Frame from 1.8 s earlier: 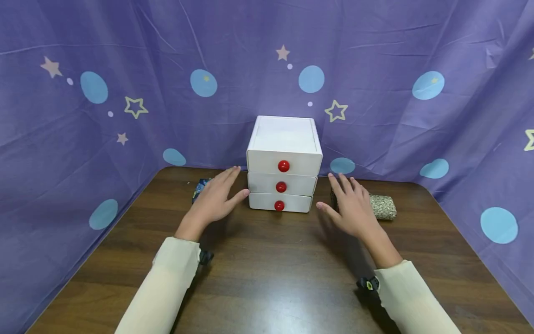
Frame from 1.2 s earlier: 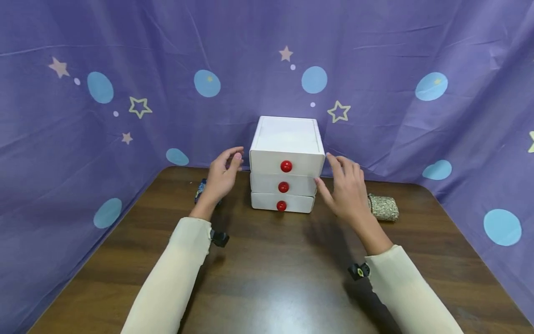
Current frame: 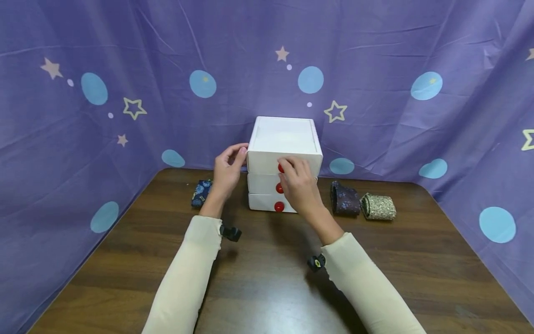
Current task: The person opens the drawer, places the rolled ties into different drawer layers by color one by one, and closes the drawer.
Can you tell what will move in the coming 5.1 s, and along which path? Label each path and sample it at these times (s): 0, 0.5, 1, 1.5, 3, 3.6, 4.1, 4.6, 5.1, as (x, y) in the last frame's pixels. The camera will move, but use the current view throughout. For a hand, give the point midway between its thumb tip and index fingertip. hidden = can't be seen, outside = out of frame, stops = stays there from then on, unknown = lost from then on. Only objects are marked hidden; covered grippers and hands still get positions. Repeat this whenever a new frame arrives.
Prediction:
white drawer with red knob: (285, 164) (285, 164) (285, 165) (285, 165) (285, 170) (285, 172) (286, 175) (286, 177) (286, 181)
right hand: (274, 167) (275, 166) (275, 166) (276, 167) (276, 173) (275, 176) (275, 179) (276, 182) (277, 186)

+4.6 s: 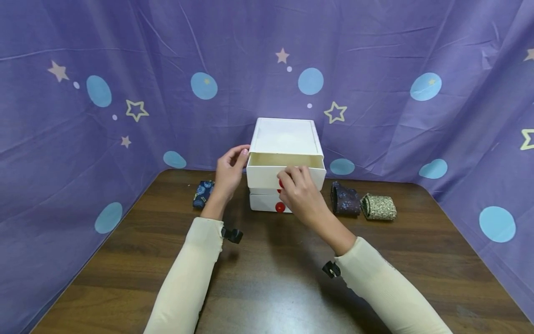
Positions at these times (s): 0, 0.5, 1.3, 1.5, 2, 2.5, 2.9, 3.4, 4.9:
white drawer with red knob: (286, 177) (286, 180) (287, 184) (287, 185) (287, 187) (288, 191) (288, 194) (288, 197) (285, 204)
right hand: (276, 182) (278, 186) (278, 190) (278, 191) (278, 193) (278, 197) (279, 200) (279, 203) (277, 212)

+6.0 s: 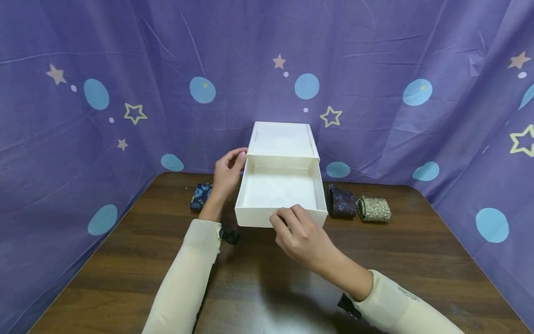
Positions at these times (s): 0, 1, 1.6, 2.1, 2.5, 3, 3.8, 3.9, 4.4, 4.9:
rolled green patterned tie: (374, 209) (374, 209) (374, 209) (374, 209) (375, 209) (374, 209) (374, 206) (374, 205) (377, 189) (369, 167)
right hand: (272, 221) (277, 203) (345, 178) (362, 195) (368, 207) (367, 209) (363, 207) (365, 206) (369, 191) (364, 166)

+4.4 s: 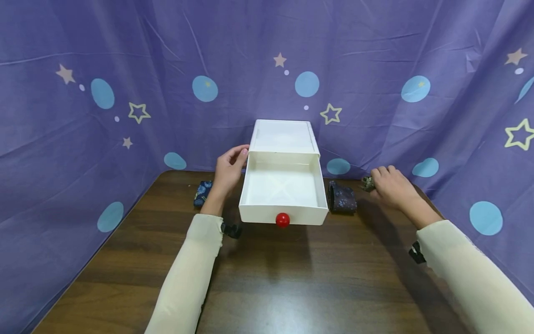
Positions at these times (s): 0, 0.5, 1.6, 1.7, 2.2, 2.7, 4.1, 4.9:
rolled green patterned tie: (375, 184) (367, 162) (310, 164) (303, 165) (286, 180) (285, 188) stops
right hand: (369, 187) (363, 162) (307, 160) (300, 162) (279, 177) (272, 190) (260, 211) (269, 223)

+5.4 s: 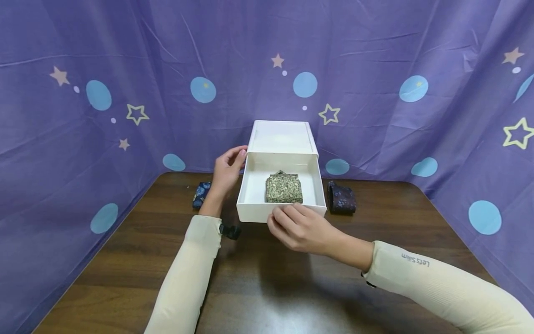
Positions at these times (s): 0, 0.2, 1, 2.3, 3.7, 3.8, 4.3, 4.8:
white drawer with red knob: (282, 208) (282, 206) (281, 201) (281, 193) (283, 186) (283, 185) (283, 181) (283, 178)
right hand: (268, 220) (267, 218) (267, 211) (269, 198) (271, 187) (271, 186) (272, 181) (272, 179)

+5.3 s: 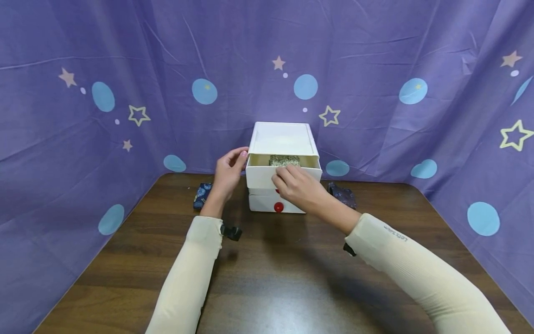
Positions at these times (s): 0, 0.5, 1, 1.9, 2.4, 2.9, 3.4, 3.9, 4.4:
white drawer with red knob: (284, 178) (284, 176) (283, 174) (283, 170) (283, 168) stops
right hand: (272, 178) (272, 177) (271, 173) (272, 169) stops

